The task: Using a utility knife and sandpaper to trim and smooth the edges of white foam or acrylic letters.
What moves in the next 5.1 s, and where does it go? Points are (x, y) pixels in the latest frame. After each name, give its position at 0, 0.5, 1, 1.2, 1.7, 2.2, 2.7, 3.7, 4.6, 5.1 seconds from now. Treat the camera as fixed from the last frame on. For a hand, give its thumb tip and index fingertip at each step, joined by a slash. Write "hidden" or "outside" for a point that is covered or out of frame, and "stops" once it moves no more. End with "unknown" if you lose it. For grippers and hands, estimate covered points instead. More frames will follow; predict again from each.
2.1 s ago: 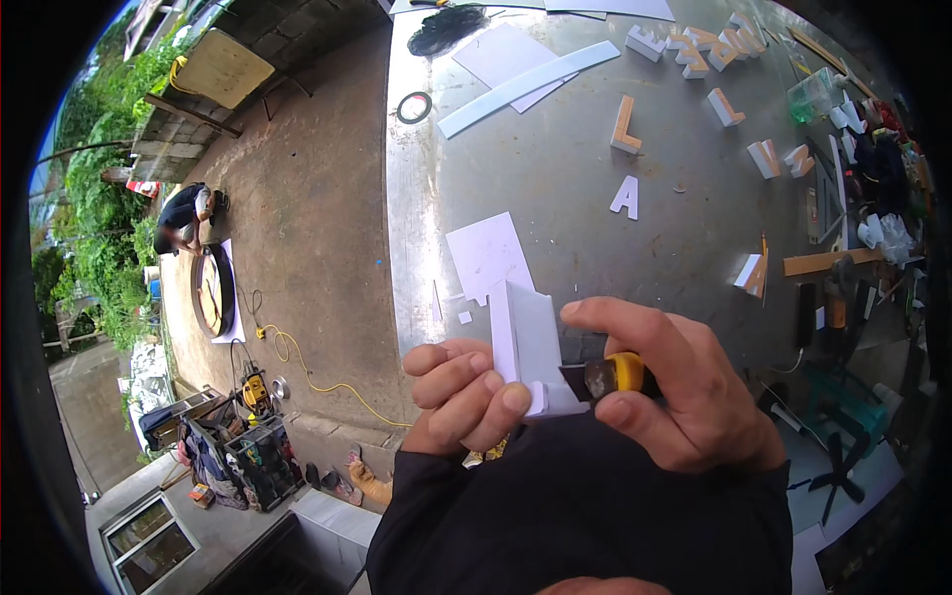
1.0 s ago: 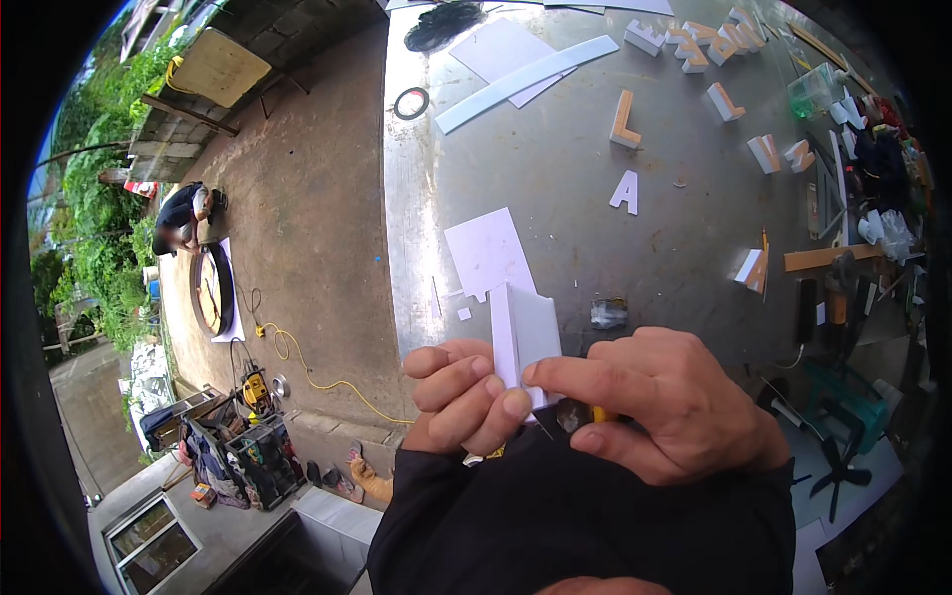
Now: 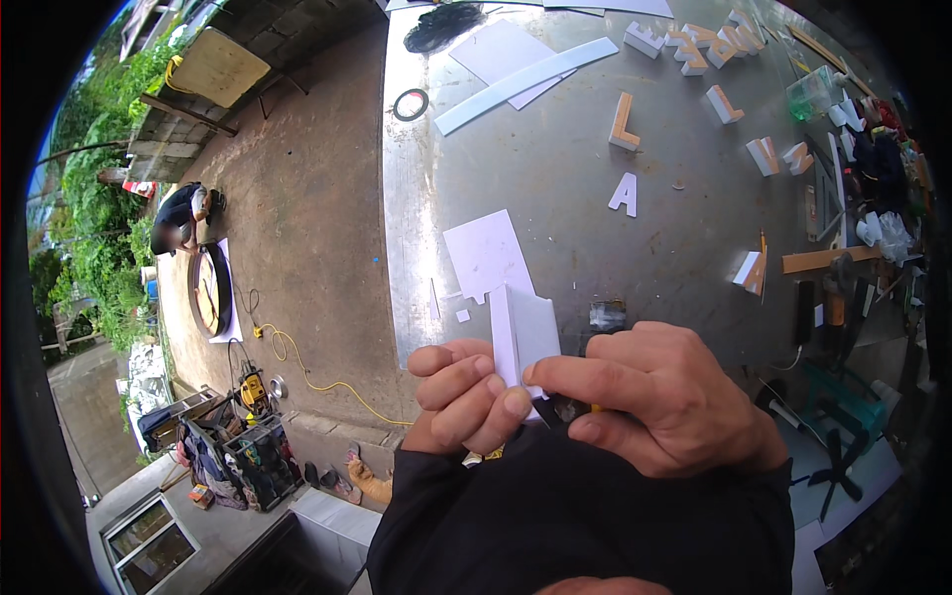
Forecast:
white 3D letter T with tan backing: (527, 347) (527, 347) (528, 370) (523, 391) (528, 396) (541, 359) (527, 351) (513, 357) stops
yellow and black utility knife: (574, 408) (566, 403) (639, 315) (654, 340) (620, 369) (608, 408) (582, 430) (573, 432) (590, 387) (582, 432)
left hand: (540, 396)/(525, 398) (537, 396)/(527, 401) (580, 426)/(497, 365) (513, 467)/(513, 336) (464, 415)/(543, 318) (570, 417)/(510, 377) (529, 401)/(507, 401) (517, 404)/(510, 418) stops
right hand: (570, 438)/(545, 378) (572, 429)/(542, 378) (629, 344)/(615, 236) (627, 374)/(623, 252) (602, 420)/(583, 306) (586, 440)/(566, 333) (572, 462)/(534, 380) (564, 460)/(528, 395) (571, 436)/(543, 346) (567, 468)/(535, 385)

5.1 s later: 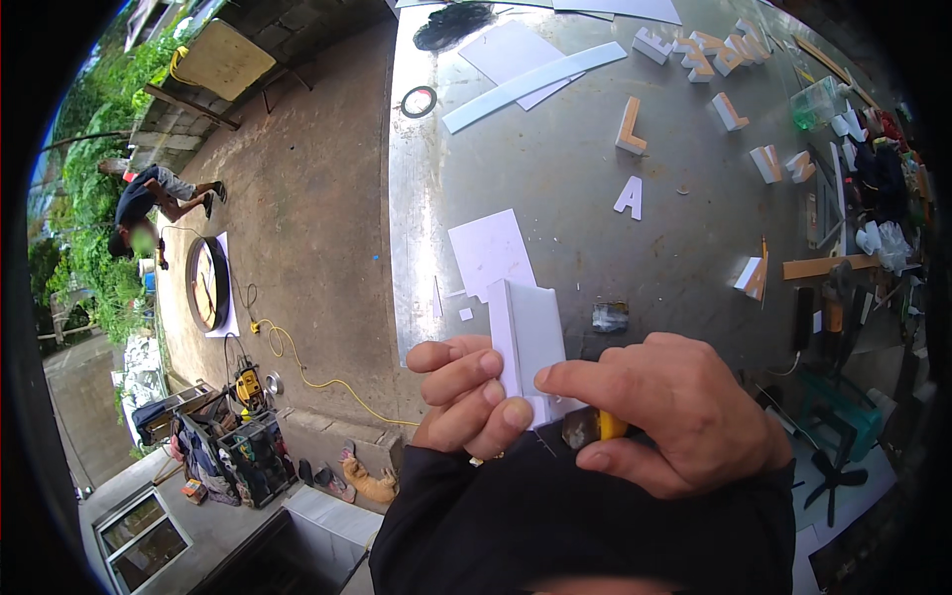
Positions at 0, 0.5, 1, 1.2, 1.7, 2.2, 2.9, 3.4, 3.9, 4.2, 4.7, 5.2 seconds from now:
white 3D letter T with tan backing: (528, 350) (526, 351) (527, 353) (527, 352) (524, 349) (524, 346) (536, 352) (525, 416) (551, 406) (567, 411) (534, 409) (575, 391)
yellow and black utility knife: (599, 425) (596, 424) (596, 423) (597, 423) (590, 418) (586, 413) (645, 331) (664, 374) (670, 363) (672, 328) (725, 309) (719, 314)
left hand: (536, 396)/(523, 411) (537, 403)/(524, 414) (541, 397)/(528, 415) (545, 389)/(529, 414) (538, 392)/(523, 408) (540, 395)/(522, 403) (590, 404)/(496, 389) (454, 462)/(552, 359) (493, 395)/(577, 336) (514, 380)/(599, 335) (427, 359)/(564, 350) (482, 402)/(585, 322)
right hand: (583, 462)/(555, 379) (582, 457)/(551, 388) (584, 454)/(553, 390) (582, 455)/(551, 391) (580, 452)/(554, 388) (574, 443)/(551, 380) (626, 367)/(595, 286) (639, 406)/(634, 308) (602, 418)/(599, 329) (611, 365)/(602, 333) (686, 323)/(681, 282) (676, 334)/(674, 289)

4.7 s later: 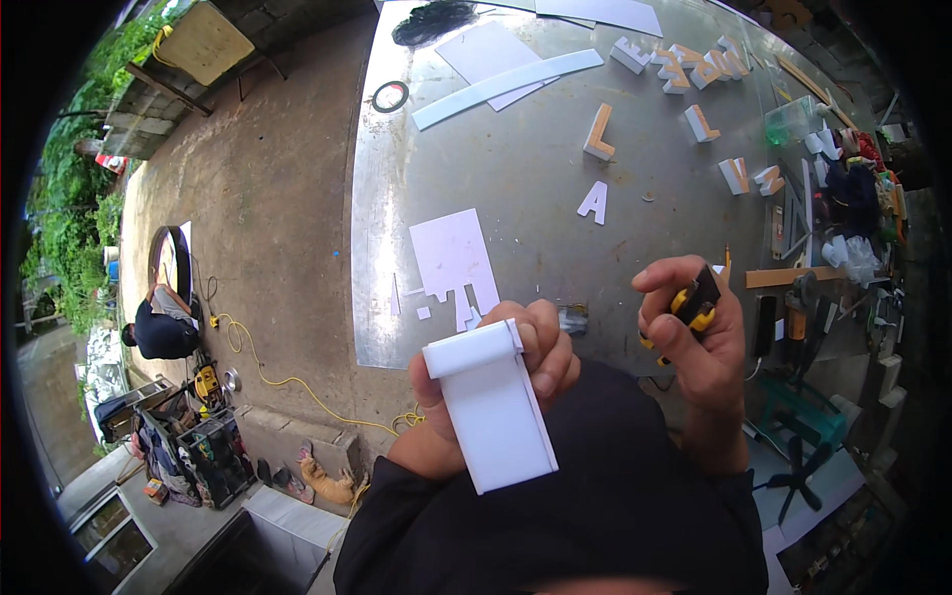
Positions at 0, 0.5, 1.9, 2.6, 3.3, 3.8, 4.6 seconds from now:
white 3D letter T with tan backing: (492, 408) (535, 390) (587, 387) (579, 369) (585, 352) (579, 354) (543, 338)
yellow and black utility knife: (689, 311) (683, 316) (670, 363) (671, 355) (662, 335) (622, 336) (647, 326)
left hand: (383, 354)/(523, 348) (438, 399)/(546, 320) (616, 396)/(600, 337) (602, 405)/(596, 343) (605, 379)/(589, 298) (592, 376)/(580, 241) (523, 411)/(521, 276)
right hand: (649, 323)/(644, 283) (638, 335)/(637, 291) (611, 434)/(606, 326) (618, 431)/(611, 319) (614, 396)/(608, 306) (591, 388)/(583, 329) (590, 358)/(593, 293)

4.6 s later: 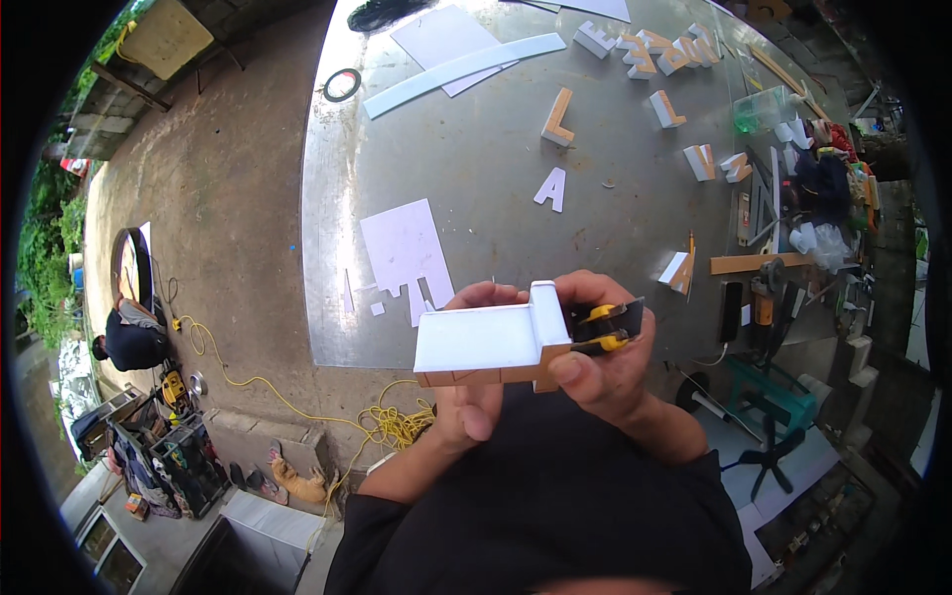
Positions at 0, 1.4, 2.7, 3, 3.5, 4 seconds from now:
white 3D letter T with tan backing: (494, 342) (504, 361) (494, 341) (483, 330) (459, 281) (459, 313)
yellow and black utility knife: (607, 327) (576, 306) (599, 329) (596, 318) (563, 279) (605, 283)
left hand: (474, 424)/(471, 272) (530, 373)/(513, 281) (488, 397)/(453, 307) (438, 385)/(437, 271) (506, 323)/(486, 254) (451, 360)/(495, 252)
right hand: (544, 363)/(548, 292) (580, 304)/(515, 305) (541, 362)/(552, 298) (533, 342)/(539, 288) (503, 288)/(512, 263) (572, 279)/(541, 262)

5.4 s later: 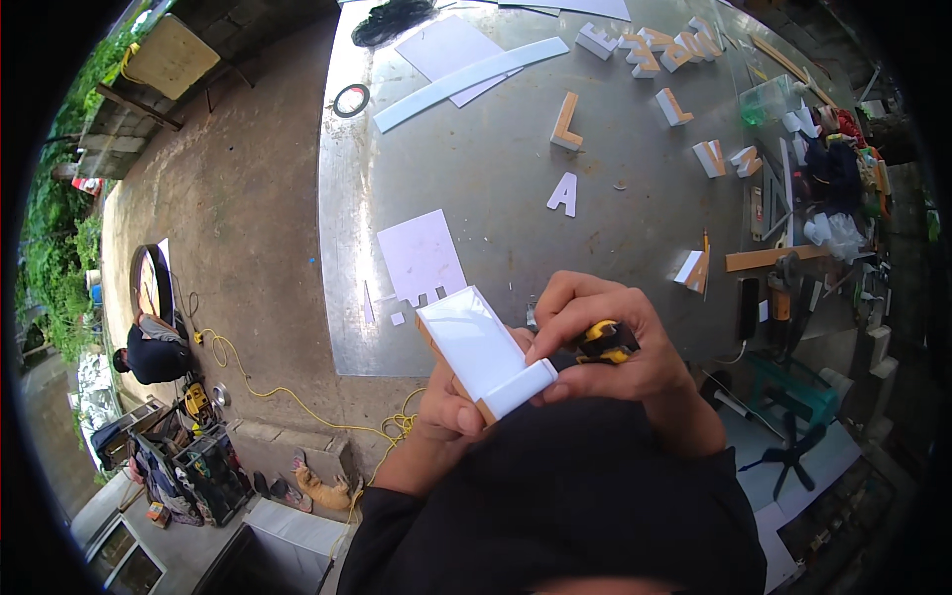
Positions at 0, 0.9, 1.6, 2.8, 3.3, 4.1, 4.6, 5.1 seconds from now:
white 3D letter T with tan backing: (482, 354) (472, 373) (502, 416) (468, 406) (471, 422) (475, 434) (480, 440) (470, 438)
yellow and black utility knife: (604, 342) (626, 333) (638, 356) (576, 382) (574, 384) (570, 386) (561, 387) (555, 381)
left hand: (468, 431)/(525, 341) (507, 457)/(516, 342) (548, 408)/(517, 348) (534, 439)/(507, 348) (537, 453)/(519, 359) (540, 444)/(512, 354) (544, 422)/(494, 367) (534, 430)/(482, 364)
right hand: (552, 406)/(535, 356) (596, 379)/(595, 321) (581, 438)/(573, 322) (565, 415)/(558, 345) (570, 415)/(566, 348) (557, 410)/(554, 350) (550, 409)/(543, 354) (544, 405)/(539, 351)

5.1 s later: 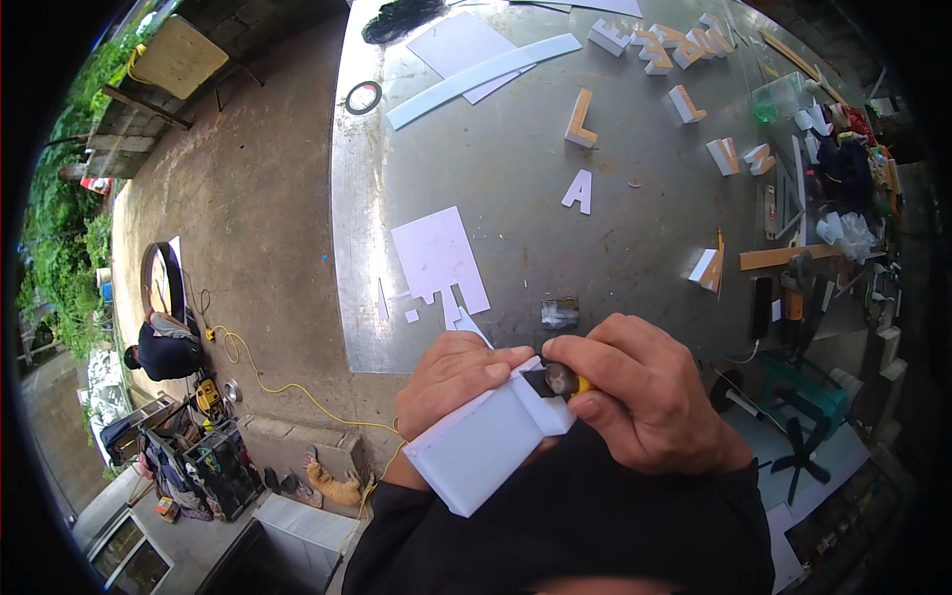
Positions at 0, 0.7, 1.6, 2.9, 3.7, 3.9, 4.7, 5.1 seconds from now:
white 3D letter T with tan backing: (488, 437) (481, 432) (483, 421) (482, 410) (481, 405) (481, 402) (426, 388) (446, 384)
yellow and black utility knife: (574, 381) (568, 380) (573, 371) (572, 361) (576, 356) (577, 354) (631, 309) (606, 368)
left hand: (551, 430)/(501, 363) (547, 430)/(505, 363) (553, 424)/(513, 350) (548, 415)/(509, 339) (546, 409)/(507, 335) (546, 409)/(508, 334) (514, 416)/(441, 324) (513, 473)/(474, 337)
right hand: (562, 405)/(558, 350) (561, 401)/(556, 350) (563, 393)/(563, 343) (565, 384)/(568, 336) (568, 376)/(574, 336) (570, 377)/(574, 335) (619, 319)/(620, 290) (587, 408)/(590, 312)

